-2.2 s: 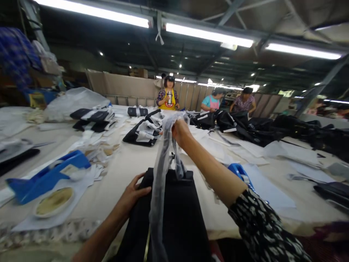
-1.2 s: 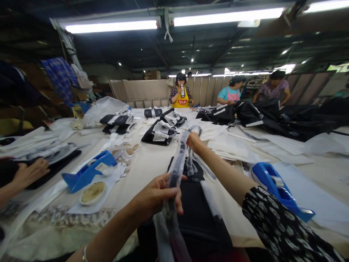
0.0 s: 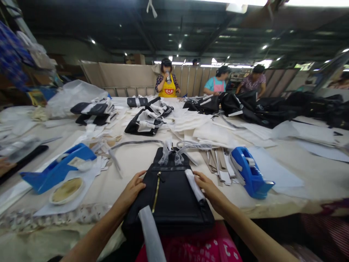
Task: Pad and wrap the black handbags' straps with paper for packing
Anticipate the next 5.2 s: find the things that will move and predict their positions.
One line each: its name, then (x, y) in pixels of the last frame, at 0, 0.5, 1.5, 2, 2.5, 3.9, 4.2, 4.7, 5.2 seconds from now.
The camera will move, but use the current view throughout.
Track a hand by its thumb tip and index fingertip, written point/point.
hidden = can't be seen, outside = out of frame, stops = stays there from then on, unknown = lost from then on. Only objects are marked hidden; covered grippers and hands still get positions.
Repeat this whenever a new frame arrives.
white padding sheet: hidden hidden hidden hidden hidden hidden (216, 131) (180, 155) (168, 197)
left hand: (148, 185)/(148, 173) (163, 185)/(171, 175) (170, 193)/(172, 178) (168, 190)/(174, 177) (167, 188)/(174, 177) unknown
right hand: (193, 177)/(191, 174) (190, 187)/(189, 180) unknown

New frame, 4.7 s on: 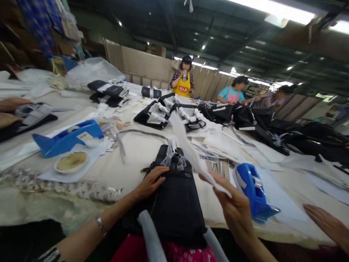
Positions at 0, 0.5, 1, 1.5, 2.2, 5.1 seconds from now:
white padding sheet: (194, 156) (172, 201) (174, 204) (178, 198) (192, 219) (192, 219)
left hand: (165, 179)/(168, 171) (158, 171)/(156, 157) (151, 179)/(157, 166) (135, 250)/(150, 259) (182, 171)/(186, 173) (207, 145)/(210, 149)
right hand: (214, 185)/(206, 174) (213, 224)/(188, 211) (163, 194)/(161, 178) (162, 205)/(160, 183) (171, 193)/(167, 184) (205, 109)/(203, 99)

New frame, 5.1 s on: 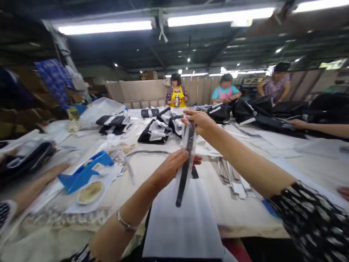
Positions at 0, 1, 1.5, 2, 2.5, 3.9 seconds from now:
left hand: (191, 150)/(199, 153) (190, 155)/(189, 155) (190, 162)/(190, 158) (181, 154)/(183, 156) (165, 139)/(166, 132) (188, 169)/(189, 164)
right hand: (188, 118)/(184, 111) (191, 190)/(196, 195) (188, 179)/(192, 192) (182, 175)/(182, 178) (187, 195)/(184, 200) (192, 176)/(188, 181)

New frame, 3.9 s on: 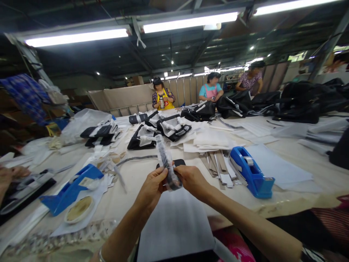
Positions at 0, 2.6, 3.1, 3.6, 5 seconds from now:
left hand: (171, 168)/(174, 162) (173, 178)/(179, 170) (173, 175)/(179, 175) (178, 177)/(181, 179) (178, 176)/(182, 176)

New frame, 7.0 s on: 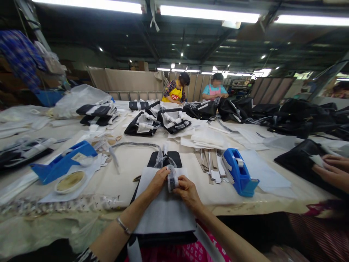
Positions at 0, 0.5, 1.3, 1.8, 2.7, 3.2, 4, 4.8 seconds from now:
left hand: (172, 169)/(173, 172) (177, 185)/(177, 185) (175, 185)/(173, 191) (174, 184)/(173, 189) (173, 185)/(176, 186) (175, 194)/(178, 194) (178, 196)/(179, 191) (178, 196)/(180, 195)
right hand: (174, 190)/(174, 191) (176, 192)/(173, 193) (197, 245)/(183, 242) (193, 251)/(179, 250) (180, 207)/(180, 206) (176, 204)/(175, 202) (178, 203)/(180, 205) (168, 188)/(165, 184)

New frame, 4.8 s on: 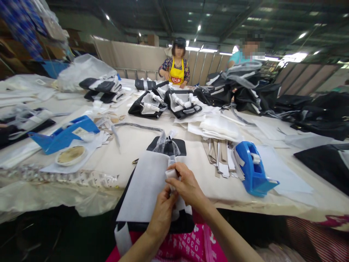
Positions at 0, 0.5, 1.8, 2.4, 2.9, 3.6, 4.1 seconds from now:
brown paper strip: hidden hidden (199, 146) (202, 149) (194, 177) (176, 184) (185, 187)
left hand: (180, 187)/(182, 185) (180, 188)/(182, 183) (180, 189)/(182, 189) (179, 188)/(182, 188) (178, 188)/(175, 184) (178, 189)/(182, 192) (177, 188)/(184, 193)
right hand: (170, 177)/(167, 172) (172, 176)/(170, 172) (203, 152)/(202, 149) (203, 152)/(202, 154) (205, 180)/(208, 184) (182, 185)/(185, 185) (200, 192)/(189, 188)

